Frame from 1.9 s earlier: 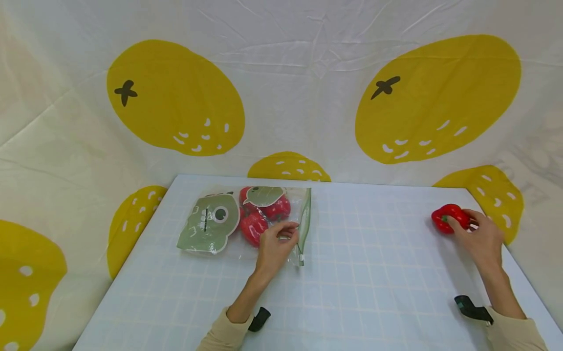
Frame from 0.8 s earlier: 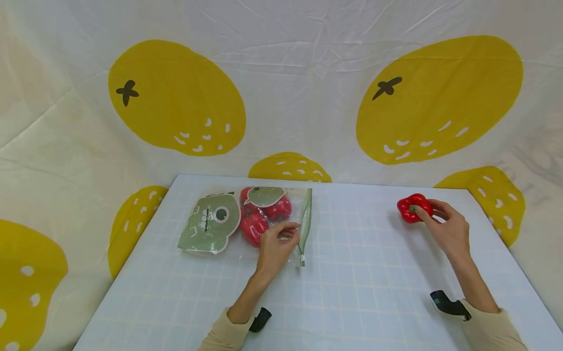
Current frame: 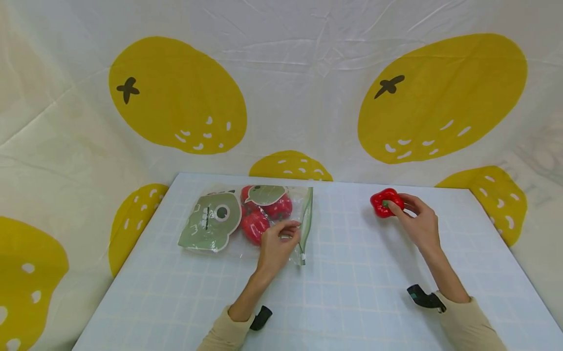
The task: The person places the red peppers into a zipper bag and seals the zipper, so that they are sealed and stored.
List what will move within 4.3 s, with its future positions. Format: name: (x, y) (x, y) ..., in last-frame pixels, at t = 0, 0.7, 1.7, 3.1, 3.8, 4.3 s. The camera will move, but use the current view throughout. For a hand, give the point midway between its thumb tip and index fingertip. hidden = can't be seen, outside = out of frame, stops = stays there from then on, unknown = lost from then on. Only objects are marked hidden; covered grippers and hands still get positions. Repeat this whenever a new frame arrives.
red bell pepper: (386, 203) (362, 202) (328, 206) (303, 208) (293, 207) (290, 207)
right hand: (398, 199) (373, 198) (335, 201) (308, 209) (303, 207) (301, 208)

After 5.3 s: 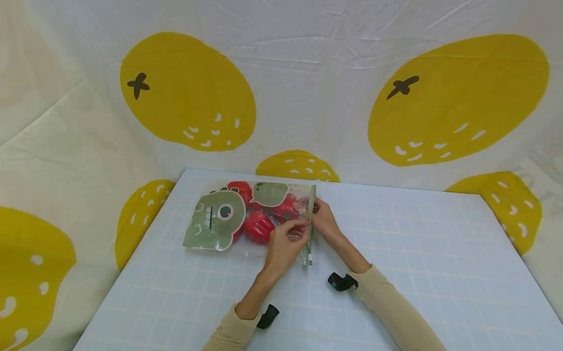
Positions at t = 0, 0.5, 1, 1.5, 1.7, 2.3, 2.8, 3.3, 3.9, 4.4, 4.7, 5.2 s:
left hand: (308, 230) (308, 231) (309, 235) (306, 247) (305, 253) (305, 270) (306, 279) (311, 276) stops
right hand: (300, 205) (308, 207) (315, 216) (322, 227) (323, 232) (319, 248) (313, 258) (307, 266) (308, 266) (308, 256) (308, 250) (309, 240)

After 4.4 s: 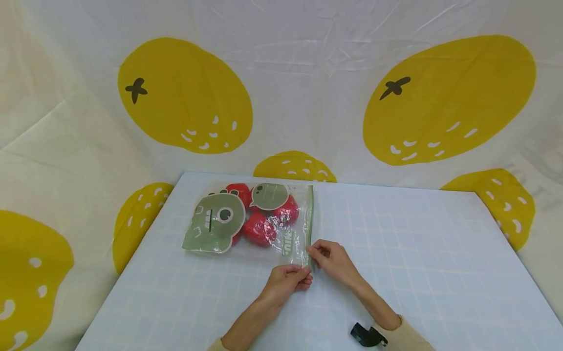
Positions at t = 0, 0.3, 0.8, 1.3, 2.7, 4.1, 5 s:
right hand: (307, 256) (307, 249) (308, 240) (307, 232) (305, 215) (306, 197) (306, 187)

